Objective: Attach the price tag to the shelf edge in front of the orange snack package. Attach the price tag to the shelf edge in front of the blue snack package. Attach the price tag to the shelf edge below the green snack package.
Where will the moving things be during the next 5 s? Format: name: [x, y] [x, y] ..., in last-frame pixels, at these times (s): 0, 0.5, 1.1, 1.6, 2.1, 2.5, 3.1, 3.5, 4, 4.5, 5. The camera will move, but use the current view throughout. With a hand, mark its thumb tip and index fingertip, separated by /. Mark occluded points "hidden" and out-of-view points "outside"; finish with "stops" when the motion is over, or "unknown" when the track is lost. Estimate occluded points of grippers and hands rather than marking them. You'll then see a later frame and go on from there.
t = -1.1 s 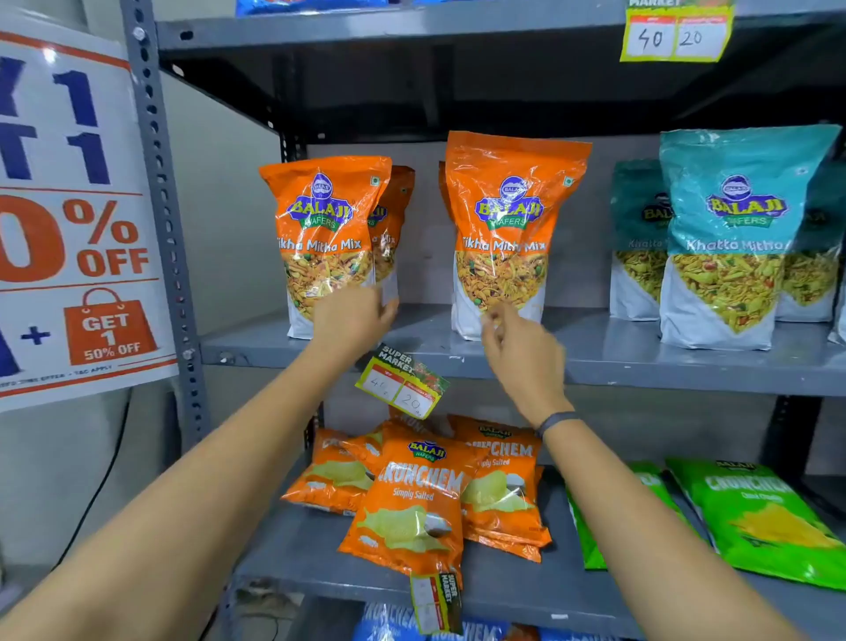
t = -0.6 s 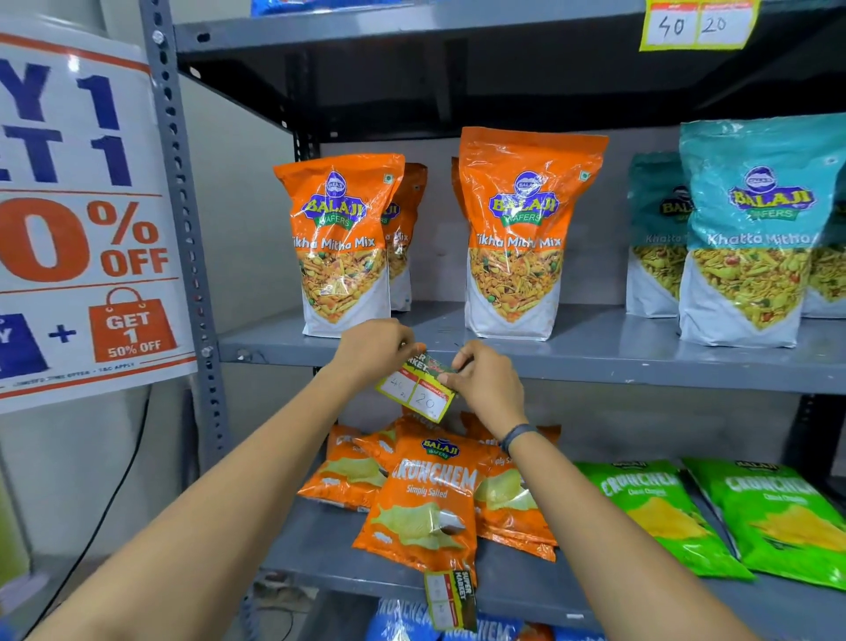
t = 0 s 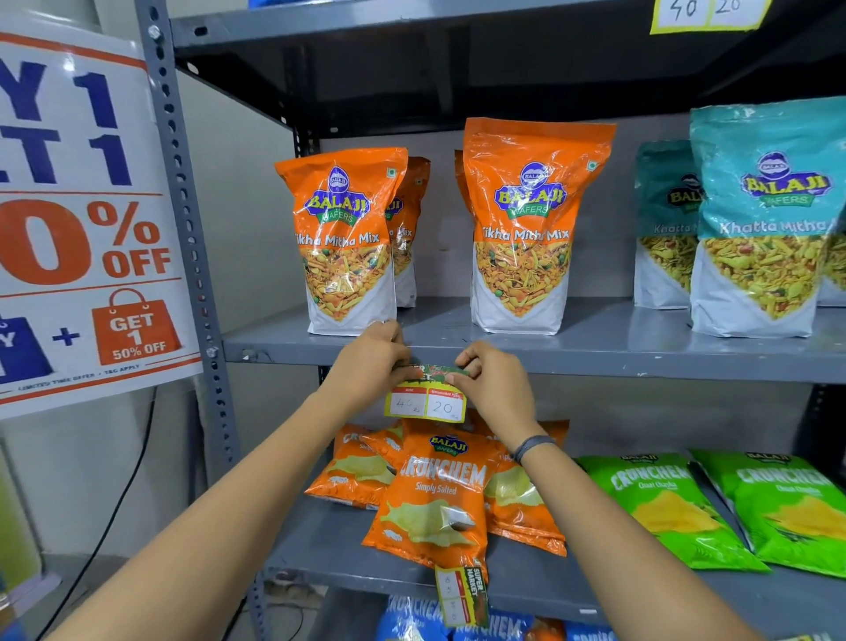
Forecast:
yellow supermarket price tag: [427, 395] [431, 372] [409, 369] stops
left hand: [421, 368]/[401, 366] [420, 345]/[399, 352] [483, 346]/[467, 334] outside outside outside outside outside [844, 636]/[807, 626] [807, 629]/[795, 618] outside
right hand: [444, 371]/[458, 365] [450, 347]/[464, 356] [539, 341]/[546, 347] outside outside outside outside outside outside outside outside

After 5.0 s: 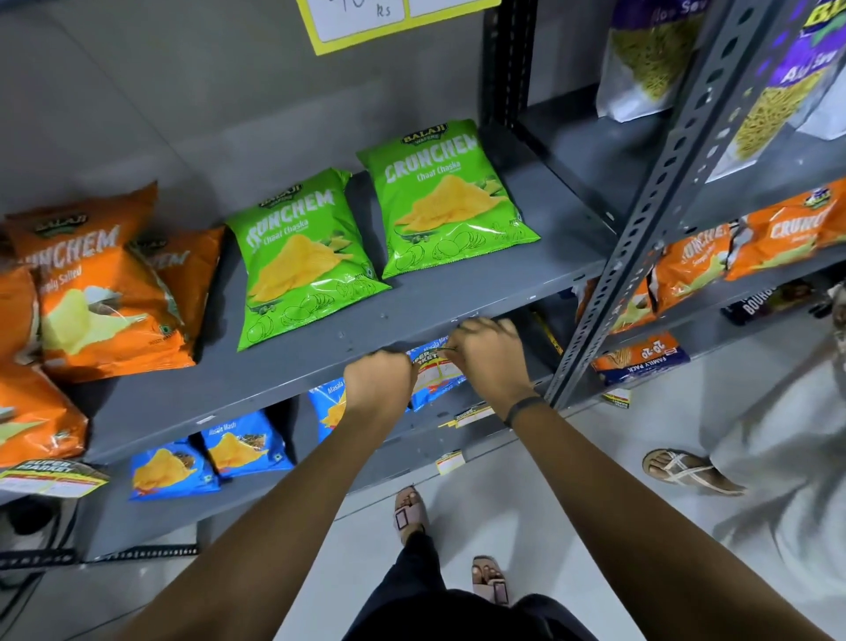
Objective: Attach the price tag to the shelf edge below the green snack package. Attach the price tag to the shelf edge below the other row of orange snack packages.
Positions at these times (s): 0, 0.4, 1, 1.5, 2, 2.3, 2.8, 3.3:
yellow supermarket price tag: [434, 367] [428, 356] [434, 353] stops
yellow supermarket price tag: [53, 478] [53, 478] [53, 478] [53, 478] [74, 474] [73, 484] [54, 513] [55, 496]
left hand: [398, 371]/[392, 376] [388, 374]/[389, 368] [418, 327]/[388, 342] [280, 379]/[270, 400] [48, 467]/[27, 468] [50, 445]/[47, 444] [27, 511]/[17, 522] [34, 493]/[21, 513]
right hand: [450, 364]/[462, 359] [446, 360]/[461, 355] [437, 326]/[457, 325] [334, 372]/[350, 373] [88, 490]/[91, 495] [90, 479]/[86, 491] [88, 504]/[121, 498] [110, 482]/[116, 490]

